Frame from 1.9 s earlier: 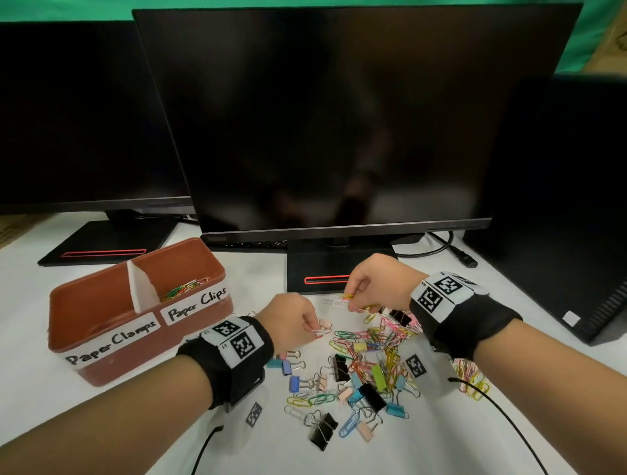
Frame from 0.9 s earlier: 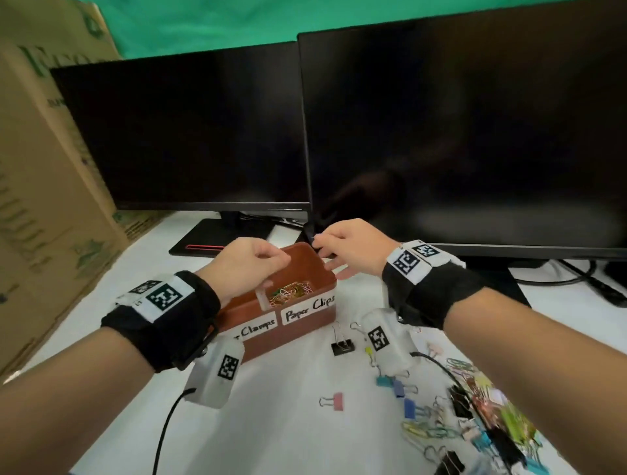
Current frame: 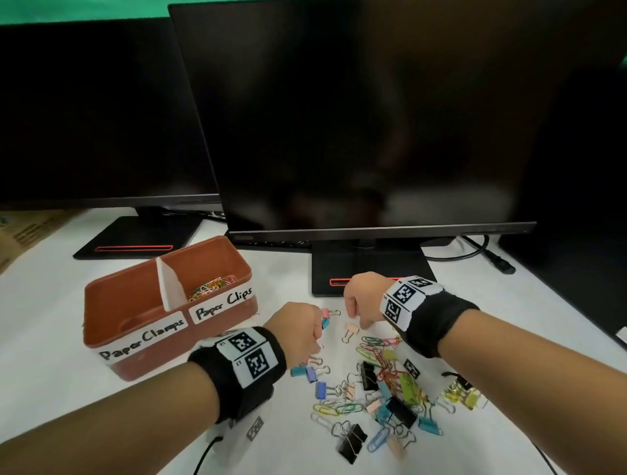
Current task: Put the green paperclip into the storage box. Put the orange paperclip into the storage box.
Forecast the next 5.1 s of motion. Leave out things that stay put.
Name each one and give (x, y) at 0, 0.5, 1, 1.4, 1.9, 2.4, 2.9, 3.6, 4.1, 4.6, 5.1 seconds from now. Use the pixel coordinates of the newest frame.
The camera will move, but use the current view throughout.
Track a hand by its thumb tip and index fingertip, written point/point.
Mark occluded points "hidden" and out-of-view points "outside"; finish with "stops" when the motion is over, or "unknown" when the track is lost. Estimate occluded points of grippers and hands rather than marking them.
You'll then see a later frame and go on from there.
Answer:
light green paperclip: (349, 407) (349, 407) (349, 407) (345, 409) (339, 385) (258, 281) hidden hidden hidden hidden hidden
green paperclip: hidden hidden hidden hidden (359, 350) (315, 288) hidden hidden hidden hidden hidden
black binder clip: (368, 376) (368, 376) (368, 376) (368, 376) (368, 376) (368, 376) (366, 377) (364, 378) (359, 366) (363, 359) (367, 351)
left hand: (319, 342)/(318, 333) (323, 337)/(325, 337) (334, 411)/(340, 396) (334, 395)/(331, 393) (328, 382)/(327, 383) (252, 296)/(254, 296) (197, 265)/(203, 255) (357, 388)/(384, 363) (323, 355)/(332, 335) (375, 387)/(363, 381) (368, 382)/(368, 375)
right hand: (359, 323)/(349, 313) (370, 330)/(361, 322) (381, 330)/(365, 323) (361, 360)/(354, 338) (365, 352)/(358, 341) (320, 289)/(321, 286) (208, 264)/(219, 253) (394, 388)/(388, 365) (396, 395)/(371, 350) (392, 392)/(391, 370) (407, 352)/(402, 337)

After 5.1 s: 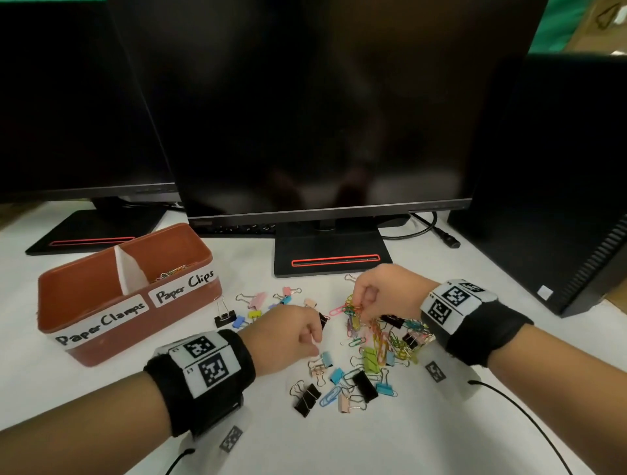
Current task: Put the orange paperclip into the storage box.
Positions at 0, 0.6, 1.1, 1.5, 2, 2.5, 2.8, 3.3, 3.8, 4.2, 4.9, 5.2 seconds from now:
orange paperclip: (357, 311) (343, 279) (336, 244) (350, 231) (356, 274) (361, 310) (358, 309) (362, 288) (359, 283) (354, 292) (359, 285) (367, 282)
black binder clip: (321, 320) (304, 345) stops
small yellow binder clip: hidden hidden hidden hidden hidden (337, 313) (335, 320) (336, 312) (336, 303) (333, 301) hidden hidden
left hand: (321, 348)/(321, 341) (319, 323)/(317, 322) (348, 302)/(336, 299) (346, 327)/(340, 323) (339, 324)/(335, 317) (336, 314)/(336, 310) (336, 323)/(329, 317) (339, 318)/(337, 307) (335, 303)/(334, 299) (332, 294)/(339, 294) (336, 320)/(343, 299) (346, 310)/(350, 304)
right hand: (357, 318)/(353, 306) (340, 279)/(341, 276) (332, 248)/(336, 244) (343, 237)/(348, 235) (357, 285)/(357, 280) (365, 320)/(359, 306) (361, 314)/(357, 302) (357, 296)/(356, 292) (357, 293)/(353, 287) (356, 299)/(352, 293) (361, 288)/(357, 284) (368, 286)/(364, 284)

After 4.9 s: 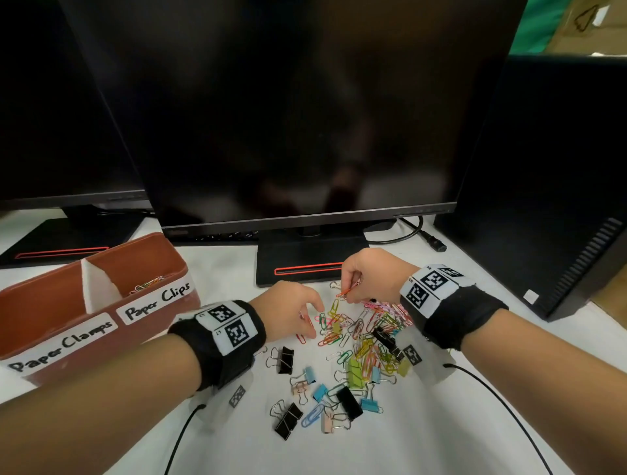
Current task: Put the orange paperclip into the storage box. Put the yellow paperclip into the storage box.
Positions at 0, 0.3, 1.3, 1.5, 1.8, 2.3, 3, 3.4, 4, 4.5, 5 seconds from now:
orange paperclip: (343, 295) (351, 291) (205, 236) (124, 238) hidden hidden hidden hidden hidden hidden hidden
yellow paperclip: hidden (331, 321) (168, 236) (110, 249) hidden hidden hidden hidden hidden hidden hidden
orange paperclip: hidden hidden hidden hidden hidden (327, 343) (327, 343) (327, 343) (325, 340) (325, 339) (162, 247)
left hand: (320, 332)/(327, 309) (330, 321)/(334, 314) (177, 243)/(167, 250) (117, 255)/(106, 257) (139, 274)/(144, 256) (282, 320)/(296, 317) (307, 315)/(305, 330) (315, 328)/(324, 320) (319, 331)/(318, 333) (316, 332)/(317, 333) (163, 256)/(162, 253)
right hand: (345, 298)/(341, 294) (352, 296)/(349, 293) (206, 240)/(206, 237) (128, 238)/(135, 238) (146, 238)/(149, 247) (334, 310)/(317, 304) (337, 307)/(331, 313) (351, 297)/(339, 302) (357, 323)/(347, 328) (356, 319)/(346, 328) (235, 250)/(226, 253)

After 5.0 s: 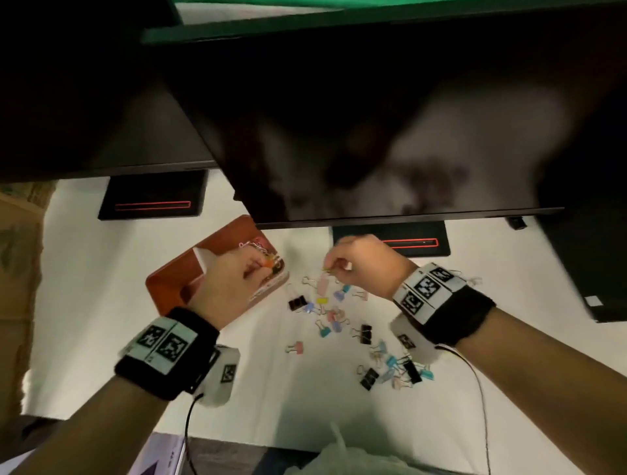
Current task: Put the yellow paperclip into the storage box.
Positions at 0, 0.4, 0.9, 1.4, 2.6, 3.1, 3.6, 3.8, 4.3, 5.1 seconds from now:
yellow paperclip: hidden hidden hidden hidden hidden (430, 323) (433, 315) (434, 312) (437, 304) hidden
left hand: (271, 271)/(270, 268) (230, 278)/(242, 262) (370, 340)/(375, 326) (409, 331)/(413, 319) (416, 341)/(410, 319) (407, 324)/(405, 323) (428, 333)/(423, 323) (423, 331)/(419, 324) (401, 311)/(403, 308) (250, 263)/(256, 251)
right hand: (333, 269)/(323, 267) (239, 270)/(235, 254) (416, 291)/(399, 292) (423, 291)/(414, 287) (438, 329)/(427, 322) (444, 319)/(432, 312) (451, 314)/(438, 309) (456, 316)/(445, 311) (447, 308)/(439, 300) (275, 259)/(272, 248)

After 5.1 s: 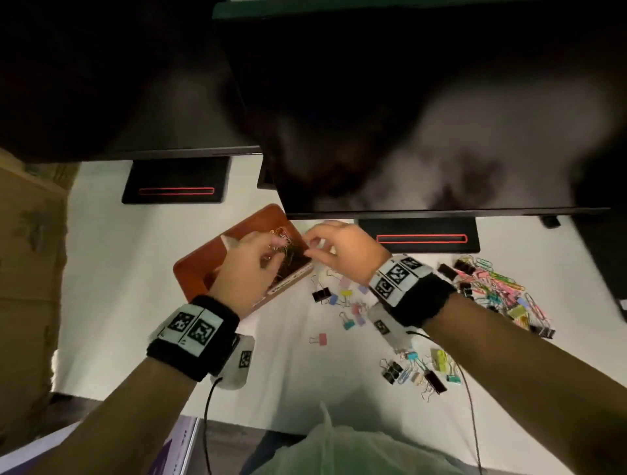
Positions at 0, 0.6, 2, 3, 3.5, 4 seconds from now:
black binder clip: (392, 372) (392, 372) (384, 346) (370, 341) stops
lime green binder clip: (440, 359) (440, 360) (424, 289) stops
left hand: (282, 254)/(288, 242) (418, 366)/(421, 348) (392, 355)/(396, 344) (412, 362)/(417, 358) (435, 354)/(428, 354) (425, 346)/(423, 337)
right hand: (307, 250)/(304, 239) (453, 377)/(437, 346) (457, 361)/(438, 343) (458, 343)/(449, 338) (447, 314)/(440, 305) (446, 320)/(437, 317)

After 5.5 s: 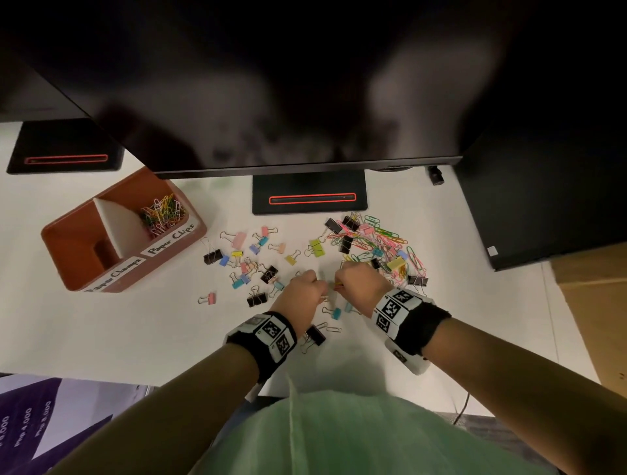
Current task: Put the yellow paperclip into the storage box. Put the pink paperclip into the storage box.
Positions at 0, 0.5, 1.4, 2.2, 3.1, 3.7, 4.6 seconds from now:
black binder clip: (257, 299) (257, 299) (257, 299) (252, 284) (245, 275) stops
black binder clip: (315, 335) (315, 335) (315, 335) (315, 335) (284, 294) (271, 294) (271, 294)
left hand: (313, 299)/(322, 294) (276, 276)/(276, 276) (195, 269)/(202, 253) (249, 286)/(246, 261) (285, 309)/(287, 291) (326, 316)/(322, 318) (365, 291)/(362, 290)
right hand: (340, 287)/(340, 282) (319, 265)/(318, 266) (239, 240)/(236, 227) (324, 288)/(314, 274) (337, 327)/(338, 325) (402, 310)/(386, 286) (393, 300)/(390, 295)

